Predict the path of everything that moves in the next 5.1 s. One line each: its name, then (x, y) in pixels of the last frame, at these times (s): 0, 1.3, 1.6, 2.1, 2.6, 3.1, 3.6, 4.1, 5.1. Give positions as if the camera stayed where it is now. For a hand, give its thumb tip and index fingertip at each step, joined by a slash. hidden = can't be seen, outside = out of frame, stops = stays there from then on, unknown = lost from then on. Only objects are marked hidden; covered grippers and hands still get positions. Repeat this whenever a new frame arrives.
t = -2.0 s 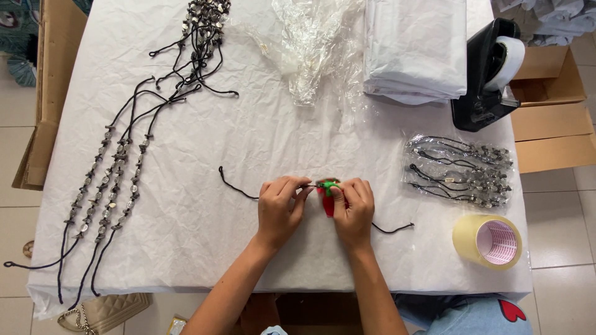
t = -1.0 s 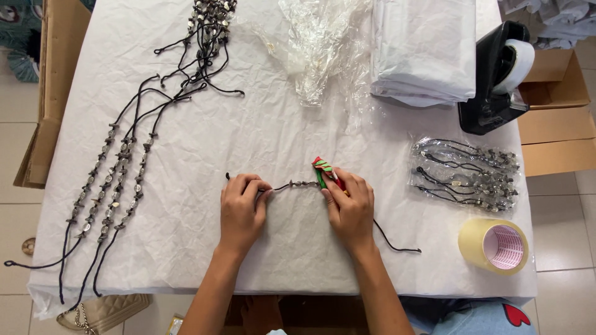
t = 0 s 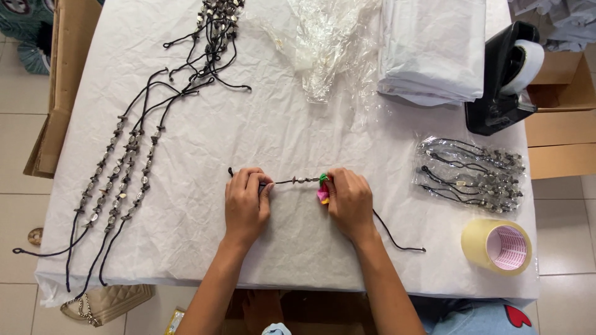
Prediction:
right hand: (324, 181)/(328, 179) (325, 183)/(329, 188) (320, 185)/(331, 192) (325, 185)/(331, 191) (330, 182)/(332, 185) (328, 183)/(335, 194) (332, 182)/(333, 185) (325, 183)/(336, 195) (347, 174)/(347, 178)

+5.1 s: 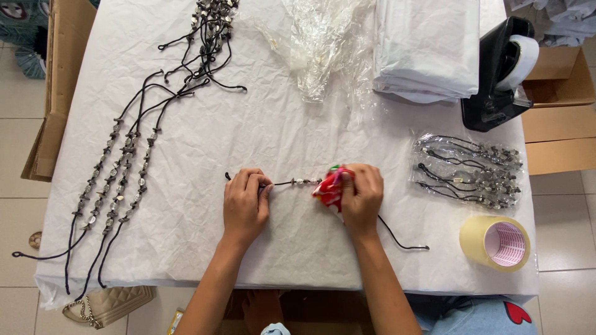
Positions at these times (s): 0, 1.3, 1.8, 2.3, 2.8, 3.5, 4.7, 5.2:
red multicolored cloth: (332, 188) (307, 187) (309, 186) (318, 184) (317, 179) (319, 178) (336, 172) (294, 181)
black cord with silver beads: (320, 181) (327, 187) (329, 188) (331, 187) (331, 191) (332, 191) (324, 181) (330, 186)
right hand: (344, 172)/(344, 176) (305, 182)/(302, 178) (308, 183)/(300, 174) (310, 181)/(308, 179) (309, 178)/(313, 183) (310, 177)/(316, 185) (339, 165)/(349, 168) (292, 188)/(289, 173)

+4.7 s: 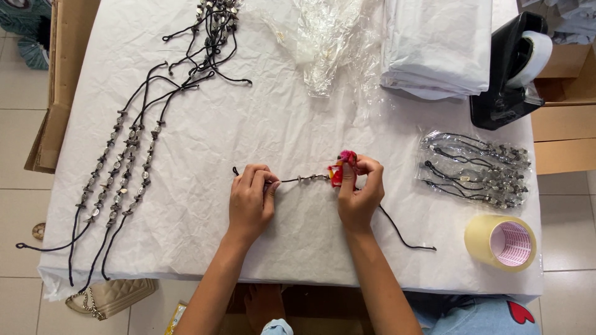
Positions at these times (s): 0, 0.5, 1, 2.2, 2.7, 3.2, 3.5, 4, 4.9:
red multicolored cloth: (342, 168) (298, 177) (310, 183) (311, 180) (314, 185) (311, 182) (322, 180) (330, 179) (300, 186)
black cord with silver beads: (329, 178) (335, 183) (337, 186) (337, 186) (337, 186) (338, 185) (346, 185) (349, 185) (344, 174)
right hand: (345, 161)/(354, 165) (297, 184)/(294, 169) (300, 183)/(310, 181) (306, 179)/(312, 183) (304, 181)/(316, 188) (311, 177)/(304, 170) (314, 176)/(315, 169) (324, 168)/(327, 181) (297, 187)/(296, 180)

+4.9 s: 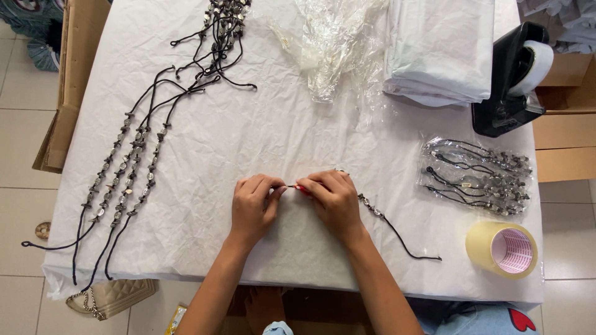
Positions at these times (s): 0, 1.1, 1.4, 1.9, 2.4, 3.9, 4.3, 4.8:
red multicolored cloth: (303, 189) (315, 184) (316, 182) (321, 180) (327, 173) (318, 179) (315, 180) (306, 183)
black cord with silver beads: (346, 177) (361, 183) (363, 181) (364, 182) (369, 187) (361, 195) (359, 194) (361, 202)
left hand: (285, 186)/(283, 187) (285, 186)/(282, 187) (284, 185)/(282, 186) (284, 185)/(284, 185) (282, 184)/(286, 181) (263, 175)/(261, 177) (263, 175)/(261, 177) (259, 176)/(254, 160)
right hand: (300, 190)/(298, 183) (320, 178)/(323, 189) (320, 175)/(317, 177) (331, 180)/(322, 182) (333, 172)/(328, 165) (327, 175)/(326, 165) (326, 185)/(314, 175) (324, 189)/(324, 171)

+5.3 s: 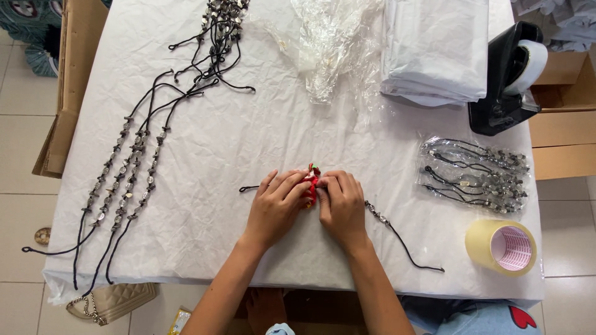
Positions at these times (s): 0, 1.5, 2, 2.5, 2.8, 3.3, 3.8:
red multicolored cloth: (309, 186) (306, 194) (302, 194) (292, 192) (287, 196) (285, 198) (266, 181)
left hand: (310, 199)/(310, 185) (304, 195)/(305, 190) (300, 192)/(301, 189) (289, 187)/(290, 187) (291, 188)/(282, 202) (285, 186)/(279, 202) (260, 180)/(268, 182)
right hand: (319, 187)/(319, 188) (313, 189)/(315, 192) (333, 179)/(335, 182) (358, 174)/(356, 177) (358, 174)/(356, 176) (360, 173)/(358, 175) (348, 173)/(347, 175)

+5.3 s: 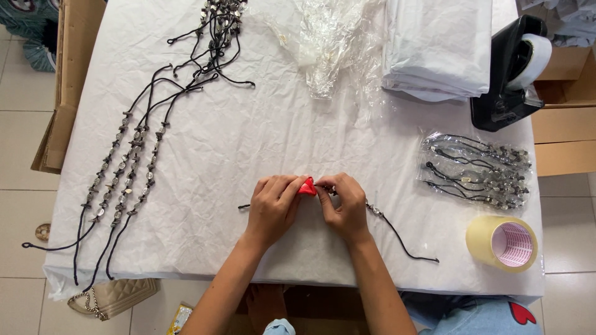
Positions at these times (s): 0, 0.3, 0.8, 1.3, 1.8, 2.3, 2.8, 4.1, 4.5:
red multicolored cloth: (306, 186) (306, 188) (307, 188) (307, 189) (300, 187) (286, 184) (270, 183) (64, 296) (73, 300)
black cord with silver beads: (354, 198) (354, 198) (353, 198) (354, 198) (366, 197) (367, 194) (361, 192) (160, 202) (156, 195)
left hand: (304, 190)/(307, 180) (304, 192)/(305, 185) (308, 192)/(306, 185) (303, 192)/(302, 188) (299, 190)/(296, 188) (292, 185)/(281, 203) (269, 178)/(272, 193) (49, 297)/(60, 283) (55, 299)/(69, 286)
right hand: (314, 185)/(316, 186) (313, 186)/(314, 189) (313, 186)/(316, 188) (322, 179)/(324, 181) (353, 170)/(354, 171) (356, 169)/(360, 170) (341, 168)/(350, 168) (261, 104)/(269, 110) (183, 159)/(163, 151)

